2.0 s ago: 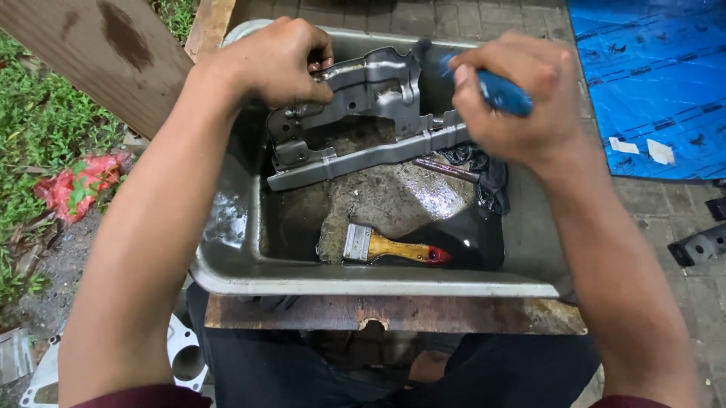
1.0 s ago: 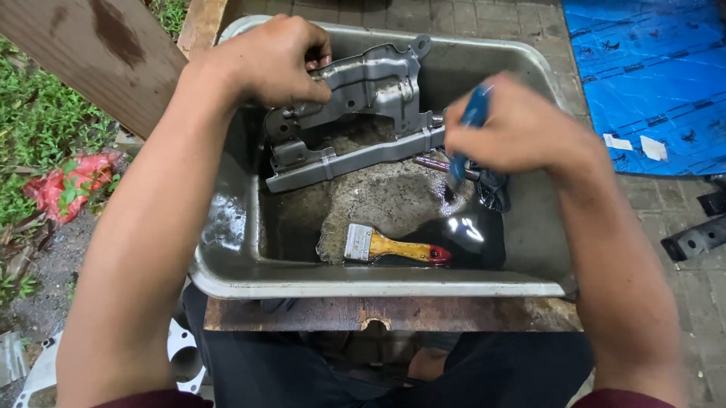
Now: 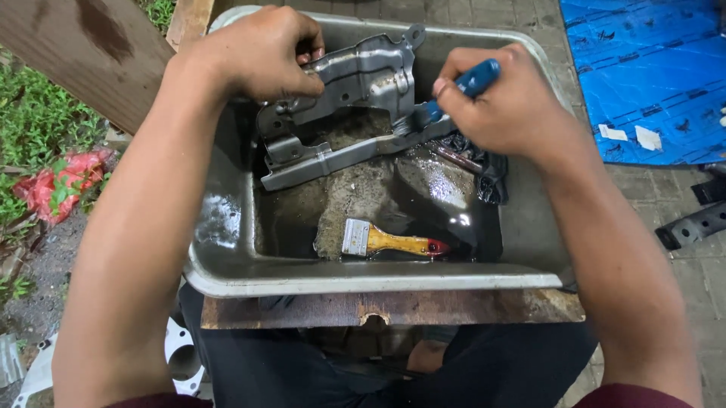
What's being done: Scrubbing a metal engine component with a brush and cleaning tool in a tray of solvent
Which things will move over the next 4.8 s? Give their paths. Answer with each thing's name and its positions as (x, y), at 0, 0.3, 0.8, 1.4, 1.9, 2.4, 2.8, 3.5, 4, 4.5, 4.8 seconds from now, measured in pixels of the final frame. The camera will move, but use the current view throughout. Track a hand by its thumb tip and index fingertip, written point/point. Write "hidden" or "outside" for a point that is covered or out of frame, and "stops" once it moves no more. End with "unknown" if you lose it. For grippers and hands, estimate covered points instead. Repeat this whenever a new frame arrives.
blue-handled brush: (449, 97) (452, 97) (472, 80) (470, 77) (466, 81) (472, 79) (478, 77) (485, 75) (491, 68) (475, 75) (462, 85)
right hand: (442, 81)/(448, 98) (444, 83)/(448, 99) (454, 63)/(464, 86) (457, 62)/(468, 82) (453, 69)/(465, 86) (455, 64)/(462, 86) (460, 65)/(466, 93) (472, 57)/(463, 84) (481, 45)/(469, 69) (462, 56)/(464, 83) (447, 68)/(445, 89)

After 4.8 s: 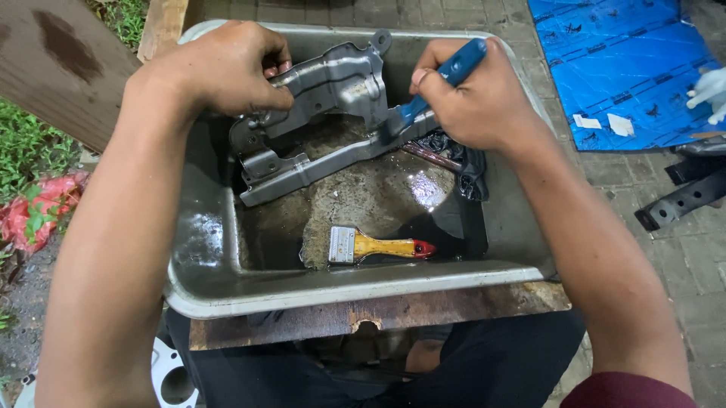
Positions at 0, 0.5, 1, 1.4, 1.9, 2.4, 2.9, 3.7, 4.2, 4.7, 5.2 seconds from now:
stamped metal engine bracket: (344, 101) (343, 99) (345, 100) (342, 101) (342, 101) (339, 103) (340, 102) (330, 110) stops
blue-handled brush: (433, 88) (435, 90) (446, 84) (444, 82) (456, 71) (457, 69) (434, 108) (307, 187) (296, 203) (312, 191) (311, 184)
right hand: (418, 72)/(418, 92) (424, 72)/(426, 96) (433, 66)/(443, 87) (434, 71)/(440, 95) (441, 66)/(454, 68) (441, 61)/(452, 77) (430, 120)/(467, 130) (296, 202)/(283, 183) (293, 215)/(279, 196) (304, 207)/(298, 193) (299, 204)/(289, 185)

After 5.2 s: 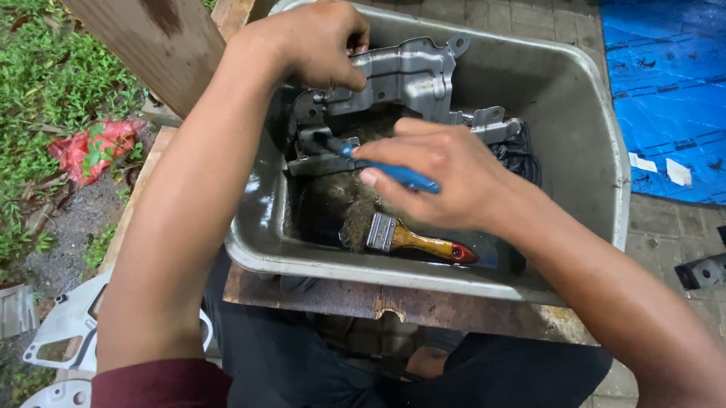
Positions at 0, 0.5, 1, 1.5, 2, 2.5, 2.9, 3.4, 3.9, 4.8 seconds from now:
blue-handled brush: (378, 164) (378, 171) (352, 175) (362, 175) (378, 164) (418, 140) (415, 146) (429, 148) (464, 130) (488, 108)
right hand: (364, 180)/(355, 161) (364, 180)/(356, 159) (350, 190)/(329, 162) (351, 188)/(333, 158) (371, 175)/(354, 153) (402, 152)/(390, 134) (396, 156)/(381, 144) (413, 152)/(407, 148) (450, 120)/(456, 122) (477, 109)/(473, 121)

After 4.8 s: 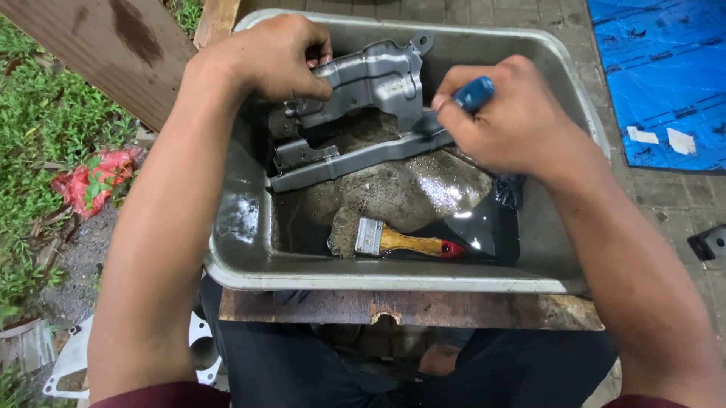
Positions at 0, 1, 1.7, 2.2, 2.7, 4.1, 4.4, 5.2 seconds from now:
stamped metal engine bracket: (372, 101) (374, 102) (373, 102) (373, 102) (376, 103) (368, 121) (371, 140) (365, 147)
blue-handled brush: (454, 105) (475, 88) (471, 82) (487, 85) (466, 101) (459, 81) (453, 95) (457, 184)
left hand: (320, 93)/(311, 74) (320, 94)/(310, 75) (318, 94)/(309, 74) (320, 95)/(307, 75) (322, 95)/(310, 77) (333, 89)/(318, 79) (339, 122)/(309, 107) (306, 108)/(293, 116)
right hand: (442, 108)/(441, 120) (460, 85)/(461, 101) (453, 74)/(452, 93) (461, 77)/(455, 97) (446, 84)/(445, 108) (449, 71)/(442, 67) (438, 80)/(437, 86) (438, 193)/(455, 202)

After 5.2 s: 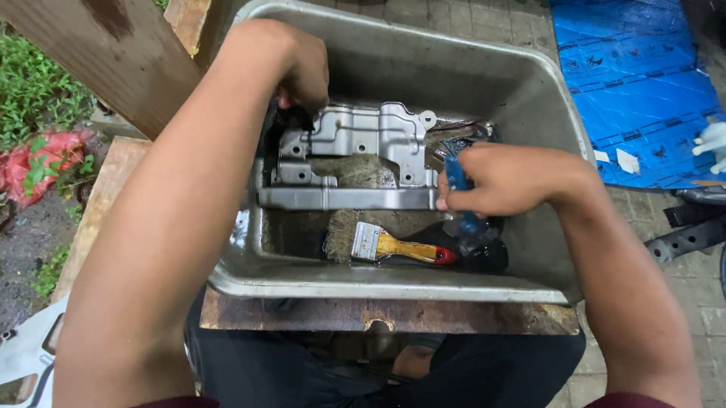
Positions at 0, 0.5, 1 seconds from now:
blue-handled brush: (461, 193) (435, 124) (439, 120)
left hand: (312, 104)/(297, 111) (319, 126)/(307, 117) (317, 119)/(292, 114)
right hand: (442, 200)/(457, 210) (418, 129)/(410, 120) (418, 128)/(409, 115)

